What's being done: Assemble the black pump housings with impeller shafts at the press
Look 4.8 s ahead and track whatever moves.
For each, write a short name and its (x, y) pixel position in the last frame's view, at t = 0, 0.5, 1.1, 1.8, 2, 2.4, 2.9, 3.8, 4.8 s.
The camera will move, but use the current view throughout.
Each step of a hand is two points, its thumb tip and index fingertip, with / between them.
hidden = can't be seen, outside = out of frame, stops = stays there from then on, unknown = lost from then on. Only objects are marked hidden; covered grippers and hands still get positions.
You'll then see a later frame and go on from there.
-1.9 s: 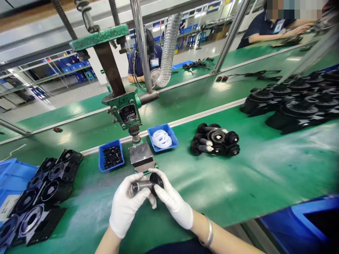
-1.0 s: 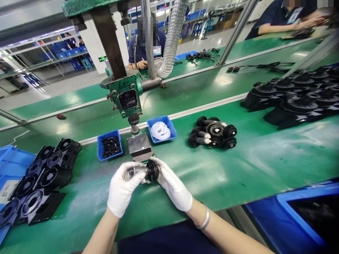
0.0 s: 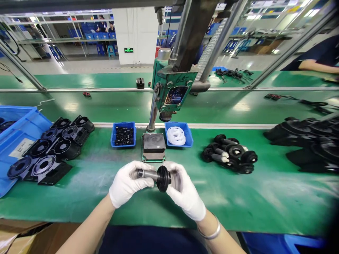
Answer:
black impeller with shaft: (157, 177) (151, 174) (156, 171) (161, 168) (161, 167) (162, 167) (163, 170) (168, 190) (164, 191)
black pump housing: (49, 169) (49, 169) (49, 167) (87, 173) (94, 169) (108, 165) (100, 166) (130, 181) (150, 189)
left hand: (153, 182)/(149, 170) (149, 179)/(147, 168) (57, 171)/(43, 168) (80, 184)/(73, 162) (101, 178)/(89, 160) (109, 174)/(108, 153) (106, 172)/(103, 156) (113, 166)/(122, 164) (146, 188)/(149, 180)
right hand: (164, 182)/(167, 170) (152, 177)/(158, 168) (162, 171)/(162, 166) (167, 168)/(165, 161) (167, 168)/(165, 161) (169, 171)/(167, 163) (169, 172)/(170, 166) (176, 193)/(183, 185) (168, 202)/(170, 192)

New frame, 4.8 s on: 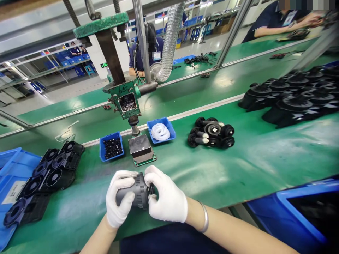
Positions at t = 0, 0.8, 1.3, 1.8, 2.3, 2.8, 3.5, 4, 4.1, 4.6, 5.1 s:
black impeller with shaft: (148, 190) (151, 180) (149, 177) (152, 176) (162, 171) (162, 170) (159, 170) (160, 167) (159, 167) (152, 170) (151, 169)
black pump housing: (133, 192) (151, 187) (150, 183) (154, 182) (162, 178) (162, 177) (159, 176) (160, 173) (159, 172) (153, 174) (152, 174)
left hand: (131, 193)/(132, 185) (162, 206)/(137, 166) (158, 196)/(134, 164) (160, 193)/(140, 162) (162, 194)/(145, 164) (133, 175)/(120, 159) (168, 184)/(149, 154) (166, 182)/(149, 153) (166, 183)/(148, 153) (155, 184)/(141, 156) (157, 184)/(141, 156)
right hand: (155, 199)/(152, 189) (149, 192)/(143, 175) (157, 189)/(150, 169) (176, 172)/(167, 171) (160, 189)/(154, 176) (161, 187)/(154, 178) (171, 170)/(165, 163) (183, 159)/(174, 158) (171, 166)/(166, 157) (159, 134)/(159, 133) (161, 119)/(162, 122)

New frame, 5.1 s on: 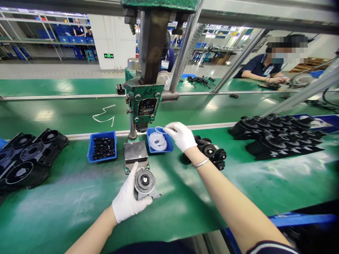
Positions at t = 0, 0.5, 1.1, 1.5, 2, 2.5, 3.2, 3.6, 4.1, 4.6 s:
black pump housing: (145, 186) (146, 187) (145, 189) (145, 188) (145, 187) (145, 186) (139, 188) (142, 187) (135, 190) (133, 188)
white sealing ring: (162, 131) (145, 179) (146, 183) hidden hidden hidden hidden hidden hidden hidden
black pump cover with spout: hidden hidden hidden hidden hidden (277, 240) (176, 196) (174, 180) (141, 178) (140, 178)
left hand: (149, 198)/(136, 163) (139, 184)/(139, 182) (133, 198)/(137, 198) unknown
right hand: (165, 129)/(165, 131) (150, 180)/(149, 179) (152, 200)/(154, 195) (208, 197)/(212, 193) outside (290, 245)/(280, 225) (185, 202)/(184, 179) (171, 178)/(168, 170) (138, 181)/(138, 166) (137, 182)/(137, 167)

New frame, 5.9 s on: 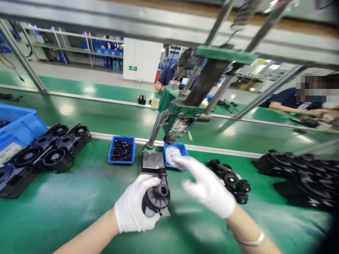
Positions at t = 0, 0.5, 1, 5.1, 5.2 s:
black pump housing: (155, 203) (152, 153) (149, 151) outside outside
black pump cover with spout: (158, 194) (163, 151) (163, 149) outside outside
left hand: (152, 209)/(158, 178) (164, 166)/(162, 140) (164, 166)/(161, 141) unknown

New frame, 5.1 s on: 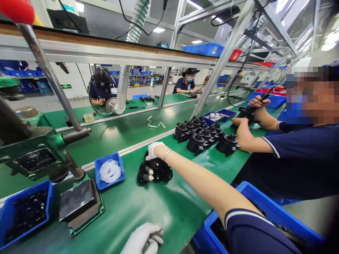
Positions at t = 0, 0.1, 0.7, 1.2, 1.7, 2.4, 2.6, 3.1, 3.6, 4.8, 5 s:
black impeller with shaft: hidden hidden (145, 145) (89, 233) (70, 249) (67, 248) (67, 246) outside outside (63, 252) (63, 253)
right hand: (147, 155)/(152, 153) (147, 157)/(150, 155) (144, 147)/(146, 148) (75, 252)/(80, 219) outside/(81, 218) outside/(79, 222) outside/(84, 220) outside outside (79, 253)/(70, 244) (78, 253)/(69, 245)

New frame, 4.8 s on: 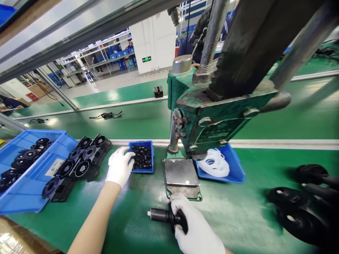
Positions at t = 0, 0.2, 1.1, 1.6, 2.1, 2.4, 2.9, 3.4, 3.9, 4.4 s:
small black cap: hidden hidden hidden hidden hidden hidden hidden hidden (134, 177) (143, 187)
left hand: (131, 159)/(134, 155) (134, 157)/(135, 153) (143, 149)/(144, 148) (147, 149)/(144, 149) (137, 154)/(136, 153) (143, 156)/(142, 154) (145, 148)/(144, 149) (145, 149)/(144, 148) (143, 178)/(143, 173) (136, 178)/(136, 172)

